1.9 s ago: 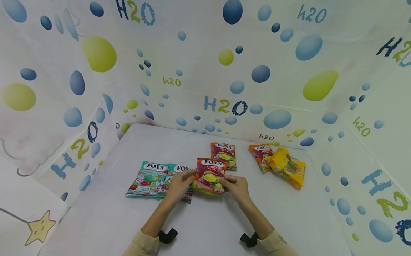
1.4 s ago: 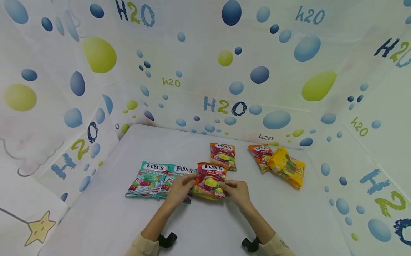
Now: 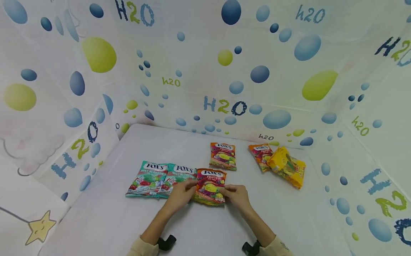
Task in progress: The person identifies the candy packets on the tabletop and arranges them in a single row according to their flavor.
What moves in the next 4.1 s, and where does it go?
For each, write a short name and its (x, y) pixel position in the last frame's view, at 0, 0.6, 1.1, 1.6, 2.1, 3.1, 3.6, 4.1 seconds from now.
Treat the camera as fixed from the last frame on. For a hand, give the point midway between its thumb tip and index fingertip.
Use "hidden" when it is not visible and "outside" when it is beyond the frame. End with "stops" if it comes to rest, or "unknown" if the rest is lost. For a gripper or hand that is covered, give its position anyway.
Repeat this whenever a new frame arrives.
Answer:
left hand: (193, 184) (194, 186) (194, 186) (194, 184) (194, 177) (202, 162) (206, 160) (209, 158)
right hand: (215, 189) (216, 191) (215, 192) (217, 191) (224, 180) (233, 159) stops

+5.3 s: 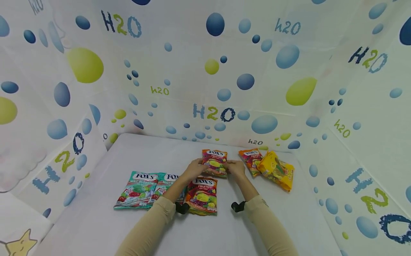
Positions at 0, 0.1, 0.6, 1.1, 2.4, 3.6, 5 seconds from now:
orange Fox's Fruits candy packet: (215, 164) (215, 164) (215, 162) (216, 162) (219, 165) (225, 171) (230, 184)
left hand: (202, 163) (202, 163) (201, 161) (202, 161) (204, 164) (209, 171) (212, 183)
right hand: (220, 163) (220, 164) (221, 162) (222, 162) (225, 164) (232, 170) (237, 182)

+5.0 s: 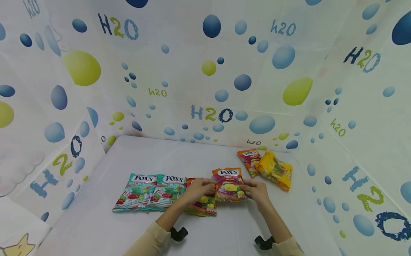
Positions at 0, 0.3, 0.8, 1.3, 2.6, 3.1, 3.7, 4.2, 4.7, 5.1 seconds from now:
orange Fox's Fruits candy packet: (229, 184) (231, 188) (232, 193) (232, 197) stops
left hand: (211, 184) (213, 187) (214, 191) (215, 194) (221, 184) (232, 178) (237, 174) (242, 173) (248, 170) (248, 170)
right hand: (236, 183) (238, 186) (240, 191) (239, 196) (253, 185) (251, 180) (255, 177) (254, 171) (252, 173) (250, 174)

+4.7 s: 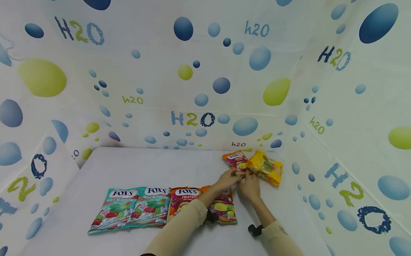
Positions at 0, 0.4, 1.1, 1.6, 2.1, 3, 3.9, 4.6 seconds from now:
orange Fox's Fruits candy packet: (237, 163) (238, 163) (234, 165) (230, 167) (230, 170) (232, 168) (244, 176) (248, 185)
left hand: (234, 173) (234, 173) (227, 174) (216, 172) (214, 170) (216, 168) (228, 177) (233, 188)
right hand: (238, 176) (236, 177) (240, 174) (238, 170) (237, 169) (238, 166) (249, 172) (254, 180)

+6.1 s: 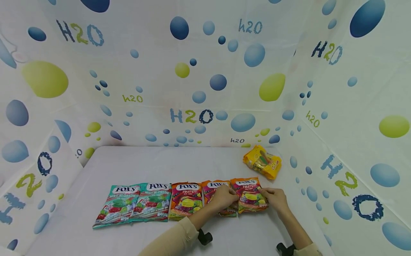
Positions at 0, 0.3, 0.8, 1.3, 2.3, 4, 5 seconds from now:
yellow candy packet: (263, 162) (263, 162) (263, 162) (263, 162) (263, 162) (263, 163) (272, 165)
left hand: (235, 198) (234, 198) (232, 197) (227, 185) (238, 161) (242, 162) (249, 158)
right hand: (255, 190) (254, 192) (255, 193) (260, 188) (276, 164) (274, 162) (285, 166)

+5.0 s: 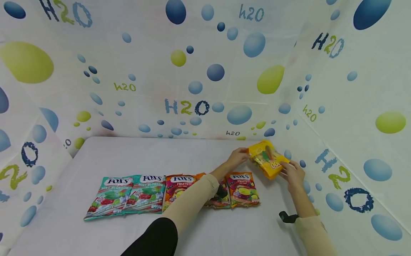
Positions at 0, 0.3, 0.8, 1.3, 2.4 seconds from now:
yellow candy packet: (268, 159) (272, 162) (275, 170) (276, 178) hidden
left hand: (244, 152) (247, 154) (252, 159) (252, 164) unknown
right hand: (280, 160) (283, 165) (288, 174) (286, 183) unknown

